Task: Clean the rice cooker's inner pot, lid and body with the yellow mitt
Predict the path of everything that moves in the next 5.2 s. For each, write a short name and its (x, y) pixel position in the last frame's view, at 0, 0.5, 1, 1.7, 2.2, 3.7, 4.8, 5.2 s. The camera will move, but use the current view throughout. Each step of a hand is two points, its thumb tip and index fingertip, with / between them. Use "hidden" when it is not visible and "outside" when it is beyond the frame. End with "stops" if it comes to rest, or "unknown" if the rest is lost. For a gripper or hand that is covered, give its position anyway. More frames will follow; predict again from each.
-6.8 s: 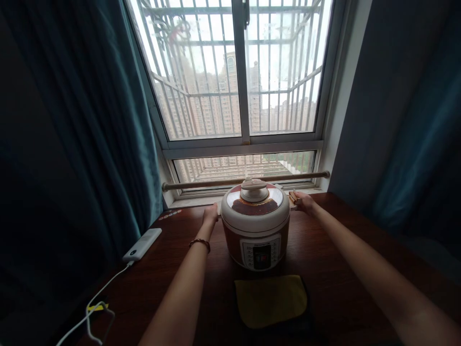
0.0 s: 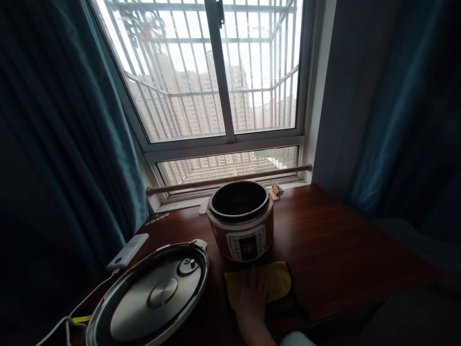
brown and white rice cooker body: (243, 236) (243, 236) (243, 236) (244, 233) (245, 224) (241, 225) stops
black-lined inner pot: (240, 201) (240, 201) (240, 201) (240, 197) (242, 192) (239, 170) (262, 286) (261, 277)
yellow cleaning mitt: (259, 285) (271, 270) (284, 184) (271, 186) (270, 182) (266, 156) (290, 260) (287, 252)
right hand: (239, 290)/(245, 272) (265, 268)/(262, 270) (288, 186)/(287, 185) (274, 190)/(275, 184) (272, 185)/(275, 180) (266, 155)/(272, 151) (292, 259)/(298, 249) (290, 251)/(295, 244)

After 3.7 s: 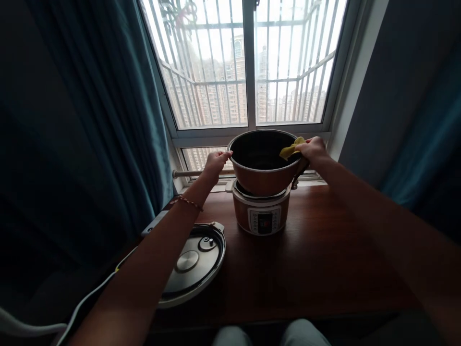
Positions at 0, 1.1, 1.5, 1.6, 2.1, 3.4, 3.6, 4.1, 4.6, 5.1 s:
black-lined inner pot: (264, 161) (278, 272) (277, 264) (277, 259) (273, 259) (273, 270) (271, 271) (273, 268) (273, 266) (276, 271)
yellow cleaning mitt: (292, 150) (306, 253) (303, 247) (301, 241) (297, 242) (293, 250) (303, 265) (272, 296) (285, 299) (298, 264)
left hand: (233, 153)/(229, 160) (241, 271)/(235, 280) (242, 261)/(236, 271) (243, 254)/(237, 264) (240, 256)/(237, 264) (264, 311)/(269, 298) (266, 310)/(268, 299) (265, 313)/(255, 296) (267, 310)/(261, 289) (267, 312)/(263, 298)
right hand: (293, 149)/(299, 146) (309, 253)/(316, 245) (307, 246)/(312, 240) (305, 241)/(310, 235) (301, 242)/(307, 236) (303, 252)/(302, 241) (293, 268)/(295, 271) (266, 292)/(269, 311) (283, 292)/(296, 306) (302, 263)/(301, 263)

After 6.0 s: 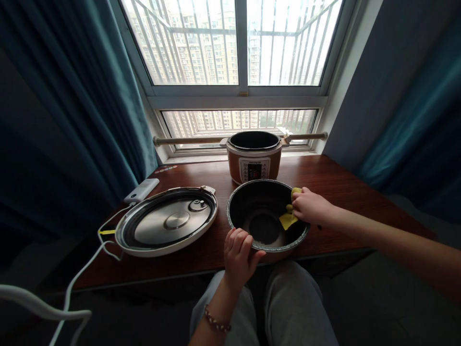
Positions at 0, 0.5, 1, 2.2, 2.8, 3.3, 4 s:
yellow cleaning mitt: (292, 211) (270, 248) (263, 243) (268, 189) (253, 207) (266, 245) (263, 247)
left hand: (263, 252)/(256, 240) (251, 251)/(242, 233) (301, 241)/(291, 241) (256, 197)/(265, 198) (239, 217)/(239, 217) (267, 233)/(262, 239) (229, 206)/(225, 197)
right hand: (294, 209)/(297, 215) (264, 232)/(265, 246) (305, 211)/(309, 198) (305, 215)/(302, 204) (306, 214)/(303, 202) (305, 214)/(302, 202) (252, 218)/(256, 232)

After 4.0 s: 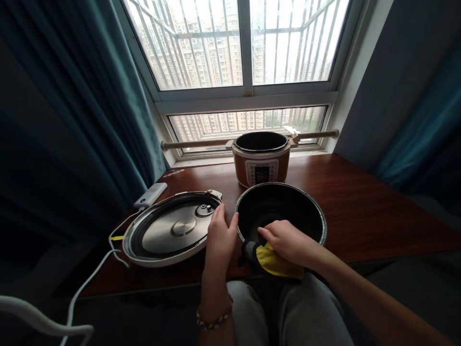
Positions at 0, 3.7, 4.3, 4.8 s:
yellow cleaning mitt: (275, 260) (270, 249) (270, 249) (281, 254)
left hand: (237, 213)/(232, 203) (237, 217)/(241, 215) (259, 212)/(256, 202) (282, 262)/(273, 260)
right hand: (261, 227)/(266, 241) (282, 206)/(282, 204) (314, 210)/(316, 201) (317, 214)/(312, 202)

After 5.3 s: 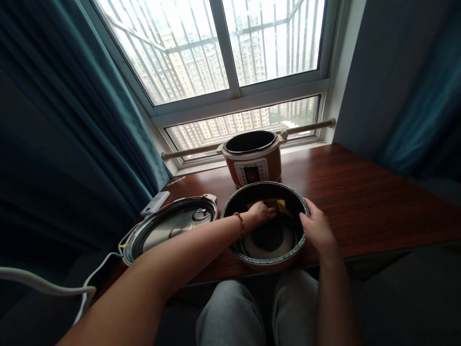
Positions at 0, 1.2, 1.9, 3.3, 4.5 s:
black-lined inner pot: (265, 225) (265, 223) (266, 225) (256, 220) (261, 228)
yellow cleaning mitt: (277, 207) (267, 250) (241, 236) (259, 271) (255, 198)
left hand: (270, 217)/(275, 218) (283, 248)/(276, 255) (243, 229)/(233, 231) (239, 242)/(246, 246) (225, 228)/(228, 221)
right hand: (302, 212)/(297, 198) (302, 211)/(296, 197) (302, 211)/(296, 197) (242, 242)/(245, 254) (267, 190)/(258, 195)

